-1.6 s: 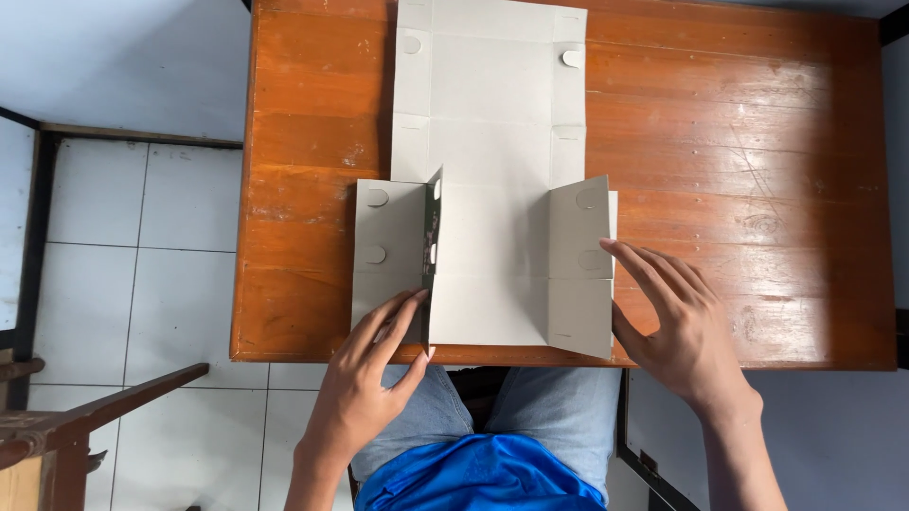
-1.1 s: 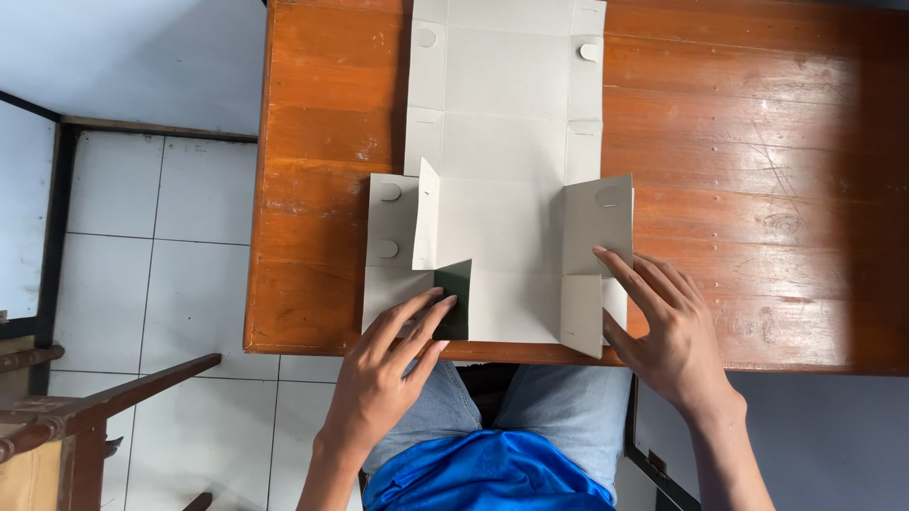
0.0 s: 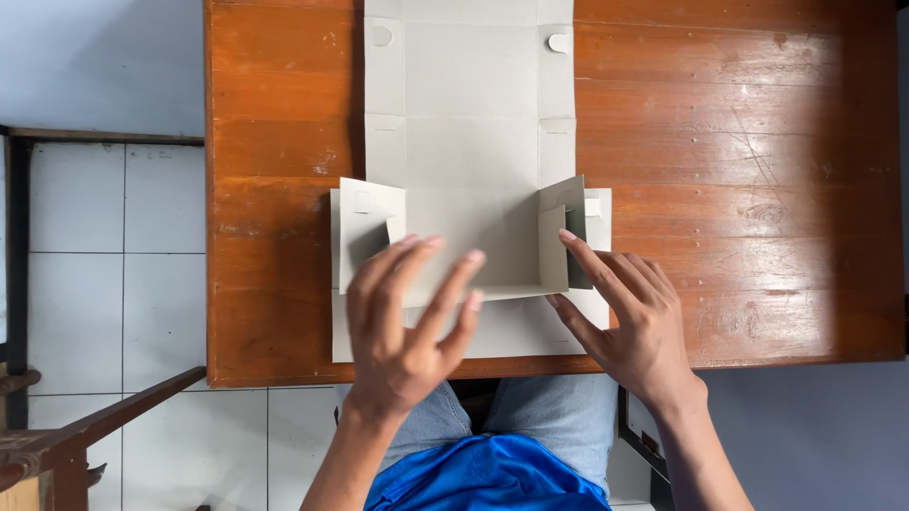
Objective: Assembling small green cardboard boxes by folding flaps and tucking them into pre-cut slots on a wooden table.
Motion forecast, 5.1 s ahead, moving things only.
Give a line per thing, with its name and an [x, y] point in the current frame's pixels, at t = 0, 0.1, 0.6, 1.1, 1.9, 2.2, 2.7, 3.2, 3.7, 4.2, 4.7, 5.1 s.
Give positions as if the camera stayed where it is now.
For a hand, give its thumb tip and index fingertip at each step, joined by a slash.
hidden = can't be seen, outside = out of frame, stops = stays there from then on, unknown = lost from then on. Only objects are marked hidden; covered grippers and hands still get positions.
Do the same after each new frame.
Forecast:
green cardboard box with grey inside: [472, 199] [472, 199] [482, 193] [497, 181] [507, 179] [503, 179] [496, 180] [483, 187] [468, 199] [461, 206] [419, 220] [420, 212]
left hand: [472, 288]/[476, 254] [517, 299]/[517, 266] [526, 265]/[566, 257] [541, 266]/[575, 251] [551, 267]/[578, 256] [564, 268]/[582, 256] [563, 272]/[575, 233] [549, 276]/[570, 228] [507, 298]/[510, 247] [302, 310]/[300, 282] [329, 309]/[329, 287] [351, 285]/[360, 283]
right hand: [554, 292]/[567, 235] [554, 291]/[566, 232] [577, 277]/[578, 245] [590, 265]/[583, 286] [574, 260]/[583, 285] [577, 259]/[588, 286] [575, 268]/[578, 274] [565, 288]/[569, 281] [554, 263]/[605, 303] [545, 251]/[619, 316] [405, 319]/[375, 271] [404, 310]/[388, 262]

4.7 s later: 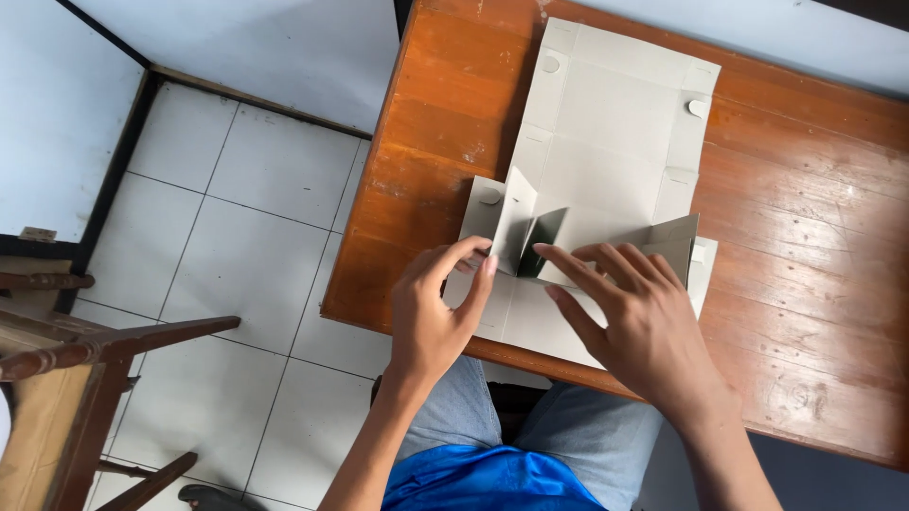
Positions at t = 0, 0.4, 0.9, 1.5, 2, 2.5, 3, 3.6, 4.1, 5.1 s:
green cardboard box with grey inside: [596, 210] [591, 205] [570, 202] [559, 201] [554, 197] [557, 197] [558, 196] [563, 189] [594, 196] [601, 214]
left hand: [493, 264]/[491, 247] [513, 251]/[514, 253] [512, 242]/[506, 261] [513, 240]/[501, 264] [512, 240]/[496, 265] [517, 245]/[500, 266] [516, 242]/[502, 266] [536, 263]/[516, 242] [536, 268]/[523, 266] [524, 257]/[502, 264]
right hand: [551, 292]/[540, 243] [543, 286]/[545, 241] [541, 276]/[535, 239] [540, 280]/[544, 231] [539, 272]/[537, 238] [538, 275]/[544, 248] [538, 272]/[539, 250] [565, 283]/[557, 238] [551, 273]/[556, 276] [628, 197]/[625, 192]

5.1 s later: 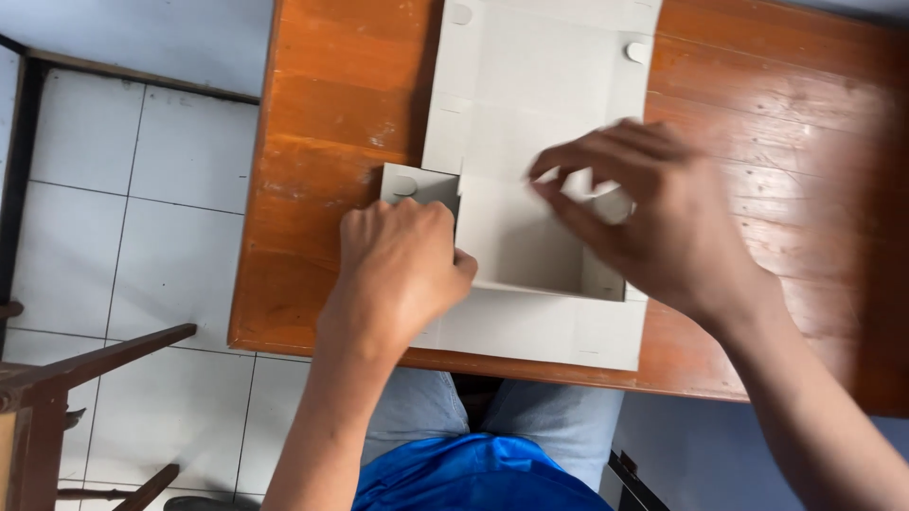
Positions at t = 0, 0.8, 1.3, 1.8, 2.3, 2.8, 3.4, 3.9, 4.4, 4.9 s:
green cardboard box with grey inside: [525, 199] [543, 203] [539, 205] [566, 197] [547, 179] [541, 170] [538, 180] [536, 187] [553, 179] [521, 192]
left hand: [446, 256]/[422, 269] [458, 253]/[435, 273] [461, 259]/[439, 278] [488, 133]/[496, 126] [536, 149]/[548, 120] [583, 157]/[557, 105] [568, 162]/[558, 110] [571, 165]/[556, 109] [420, 141]/[418, 101] [423, 192]/[426, 142]
right hand: [542, 186]/[537, 182] [611, 278]/[648, 303] [604, 277]/[629, 310] [672, 194]/[671, 172] [649, 198]/[645, 149] [652, 189]/[602, 155] [647, 193]/[613, 164] [645, 208]/[629, 205] [665, 174]/[640, 119] [549, 193]/[491, 159]

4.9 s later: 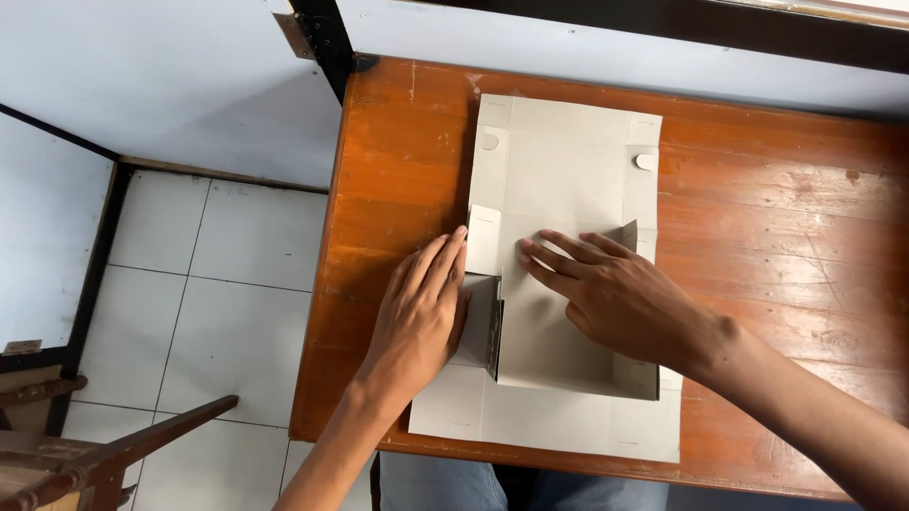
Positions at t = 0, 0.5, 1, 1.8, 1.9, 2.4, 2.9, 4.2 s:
green cardboard box with grey inside: [551, 295] [556, 288] [554, 294] [567, 294] [567, 294] [571, 297] [577, 292] [573, 264]
left hand: [463, 295]/[465, 253] [458, 274]/[510, 254] [451, 276]/[499, 256] [459, 256]/[493, 236] [475, 234]/[479, 228] [510, 227]/[498, 246] [533, 259]/[509, 234] [529, 242]/[513, 204]
right hand: [576, 294]/[522, 264] [578, 278]/[540, 251] [543, 243]/[503, 224] [635, 215]/[608, 190] [666, 193]/[665, 211] [641, 234]/[646, 258] [645, 253]/[652, 228] [663, 166]/[671, 137]

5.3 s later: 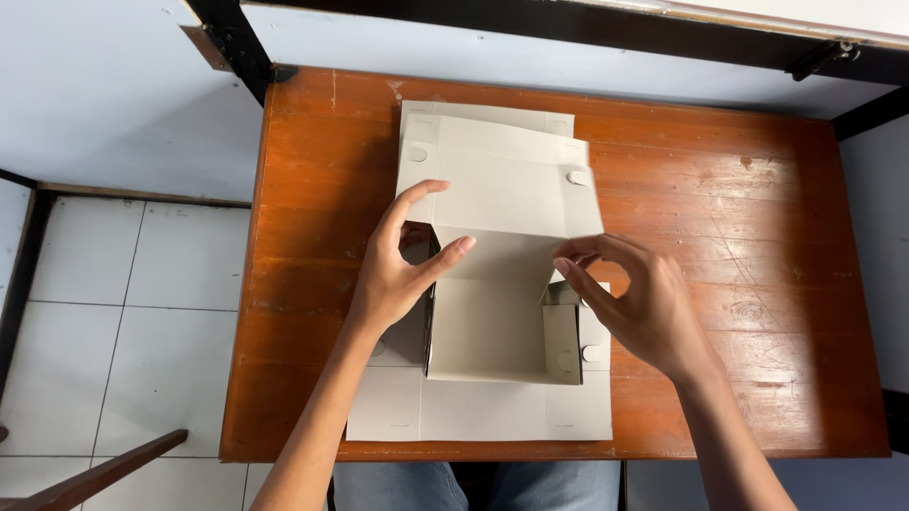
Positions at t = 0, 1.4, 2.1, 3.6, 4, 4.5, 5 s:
green cardboard box with grey inside: [494, 270] [501, 290] [503, 300] [505, 280] stops
left hand: [469, 240]/[445, 182] [428, 332]/[456, 239] [428, 309]/[416, 273] [584, 392]/[588, 296] [578, 316]/[563, 306] [563, 317]/[554, 330] [572, 323]/[563, 327]
right hand: [564, 264]/[559, 256] [576, 292]/[568, 272] [583, 328]/[572, 316] [591, 319]/[575, 330] [575, 311]/[588, 340] stops

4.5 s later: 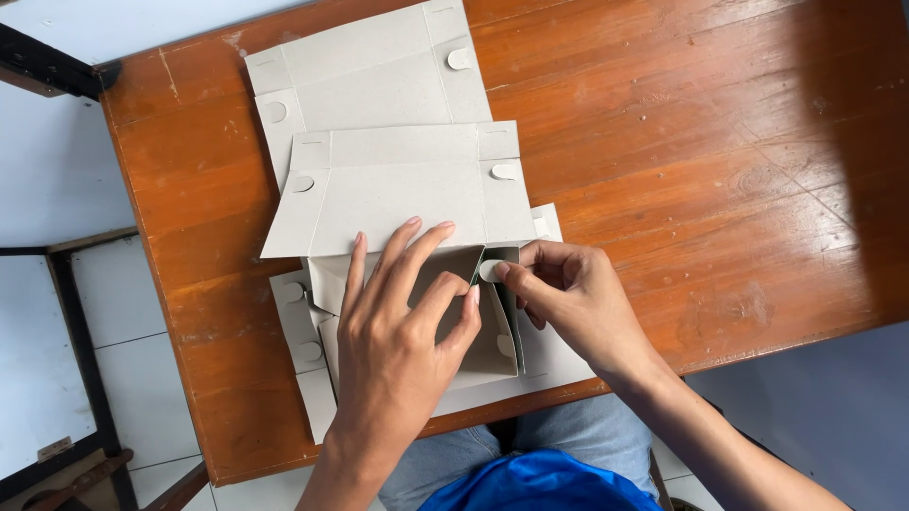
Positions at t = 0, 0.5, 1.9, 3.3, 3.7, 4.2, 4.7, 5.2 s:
green cardboard box with grey inside: [405, 255] [406, 257] [400, 258] [393, 269] [394, 271] [397, 270] [404, 276] [403, 278]
left hand: [466, 283]/[458, 304] [479, 288]/[468, 297] [488, 313]/[463, 282] [444, 273]/[455, 274] [452, 295]/[455, 283] [441, 276]/[451, 286] [430, 265]/[451, 288] [439, 277]/[452, 297]
right hand: [497, 266]/[513, 297] [497, 266]/[520, 299] [522, 297]/[518, 279] [494, 312]/[486, 286] [483, 318]/[490, 289] [491, 312]/[504, 307] [496, 305]/[513, 314] [500, 304]/[513, 312]

